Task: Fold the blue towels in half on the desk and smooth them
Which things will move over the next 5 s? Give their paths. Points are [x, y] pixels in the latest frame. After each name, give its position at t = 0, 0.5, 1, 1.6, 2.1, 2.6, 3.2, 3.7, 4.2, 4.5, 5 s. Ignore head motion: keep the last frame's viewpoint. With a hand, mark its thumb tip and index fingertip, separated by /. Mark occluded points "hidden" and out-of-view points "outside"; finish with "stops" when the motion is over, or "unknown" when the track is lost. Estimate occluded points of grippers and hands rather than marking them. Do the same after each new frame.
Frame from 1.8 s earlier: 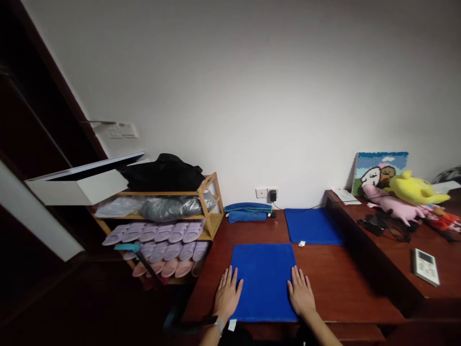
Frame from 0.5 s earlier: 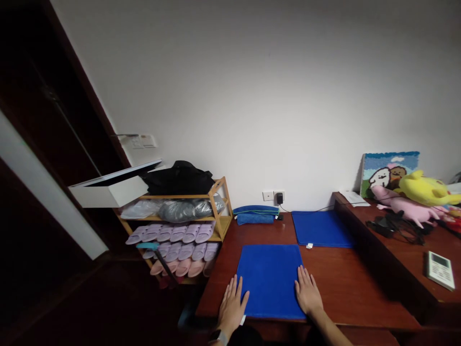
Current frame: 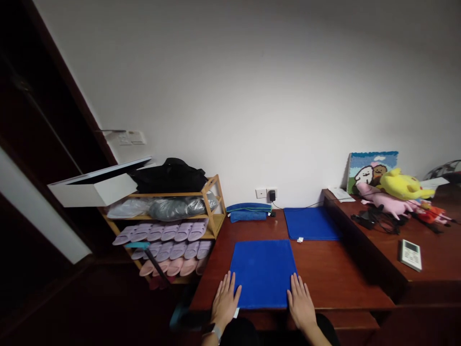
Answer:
left hand: [240, 287]/[234, 273] [243, 282]/[240, 269] [283, 287]/[283, 271] [250, 287]/[246, 270] [264, 277]/[260, 262] [263, 275]/[261, 260] [247, 272]/[242, 259] [282, 266]/[281, 251] [248, 260]/[242, 249] [246, 261]/[239, 251] [255, 256]/[249, 246]
right hand: [289, 293]/[291, 278] [290, 293]/[293, 279] [289, 297]/[292, 282] [288, 277]/[291, 264] [287, 272]/[290, 261] [286, 273]/[290, 261] [284, 258]/[287, 249] [284, 259]/[286, 250] [284, 258]/[287, 249] [283, 252]/[286, 243] [282, 249]/[286, 241]

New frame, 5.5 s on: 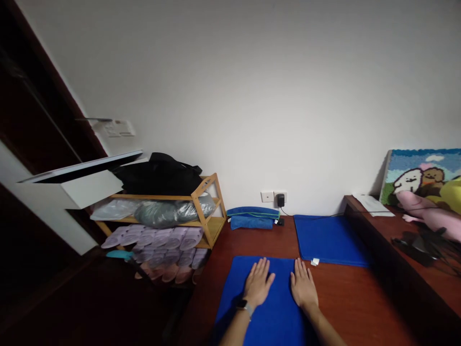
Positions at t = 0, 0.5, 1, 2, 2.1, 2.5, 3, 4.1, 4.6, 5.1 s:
left hand: [272, 277]/[270, 261] [244, 268]/[238, 256] [286, 288]/[283, 270] [237, 301]/[234, 281] [238, 300]/[234, 280] [216, 295]/[212, 283] [274, 335]/[271, 304] outside/[264, 325] outside/[218, 319] [286, 344]/[281, 313]
right hand: [292, 275]/[296, 262] [292, 273]/[296, 261] [292, 274]/[296, 261] [294, 303]/[299, 286] [294, 312]/[299, 293] [297, 312]/[302, 292] [297, 314]/[302, 294] outside/[302, 324] outside/[303, 325] outside/[301, 323]

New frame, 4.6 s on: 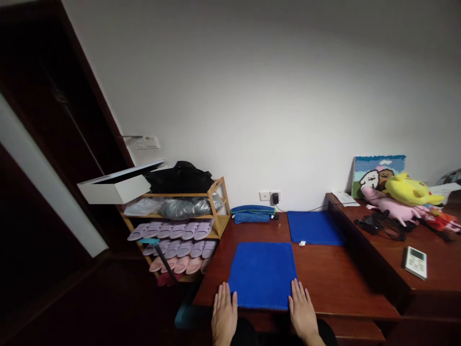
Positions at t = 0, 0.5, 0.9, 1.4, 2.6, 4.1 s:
left hand: [234, 296]/[229, 279] [278, 292]/[275, 275] [241, 293]/[237, 277] [241, 294]/[237, 277] [246, 270]/[241, 258] [243, 263]/[238, 253]
right hand: [289, 297]/[291, 282] [288, 296]/[290, 282] [289, 297]/[291, 282] [285, 274]/[289, 263] [284, 267]/[288, 257] [285, 262]/[289, 253]

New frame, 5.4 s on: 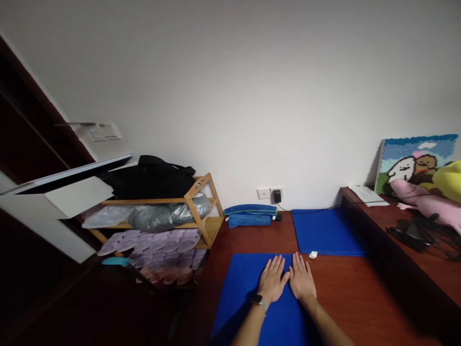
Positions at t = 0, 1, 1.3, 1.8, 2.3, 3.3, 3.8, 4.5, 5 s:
left hand: [286, 272]/[285, 257] [265, 279]/[274, 274] [249, 297]/[248, 278] [217, 315]/[215, 294] [249, 328]/[247, 302] [295, 332]/[291, 302] [231, 331]/[226, 305] [283, 311]/[280, 284] [241, 295]/[235, 277]
right hand: [291, 269]/[292, 256] [291, 268]/[294, 255] [291, 268]/[295, 255] [292, 275]/[295, 260] [293, 333]/[296, 307] [299, 342]/[297, 315] [299, 337]/[301, 310] [293, 295]/[296, 277] [293, 294]/[297, 277]

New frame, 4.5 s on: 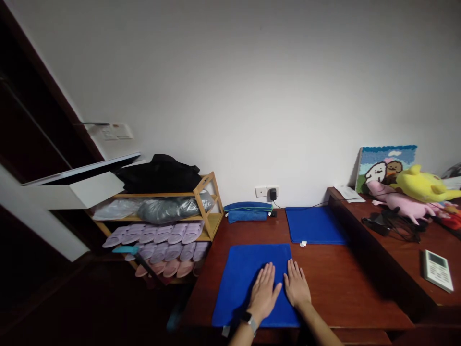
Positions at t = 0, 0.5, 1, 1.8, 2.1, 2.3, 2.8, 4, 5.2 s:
left hand: [277, 285]/[274, 265] [241, 276]/[235, 263] [236, 278]/[229, 264] [278, 263]/[276, 248] [270, 259]/[268, 246] [248, 255]/[245, 244] [223, 254]/[220, 246] [232, 268]/[229, 256] [231, 293]/[224, 278]
right hand: [285, 274]/[288, 262] [285, 274]/[289, 262] [282, 258]/[286, 248] [283, 256]/[284, 246] [282, 255]/[285, 246] [282, 255]/[285, 246] [282, 255]/[285, 246] [283, 257]/[287, 248] [285, 283]/[290, 269]

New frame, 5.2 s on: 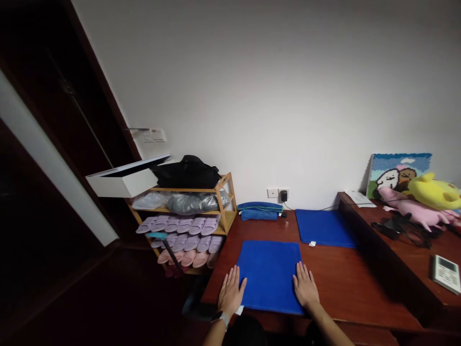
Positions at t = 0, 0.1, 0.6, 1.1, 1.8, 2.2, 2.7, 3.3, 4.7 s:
left hand: [245, 280]/[239, 267] [246, 280]/[240, 267] [252, 274]/[249, 260] [281, 283]/[279, 267] [248, 278]/[244, 263] [259, 273]/[255, 258] [271, 267]/[269, 253] [252, 264]/[247, 252] [253, 248]/[249, 239]
right hand: [295, 276]/[299, 265] [295, 279]/[299, 266] [297, 292]/[299, 277] [297, 292]/[298, 278] [293, 270]/[296, 259] [293, 268]/[296, 258] [293, 267]/[296, 257] [290, 252]/[295, 244] [292, 251]/[295, 243]

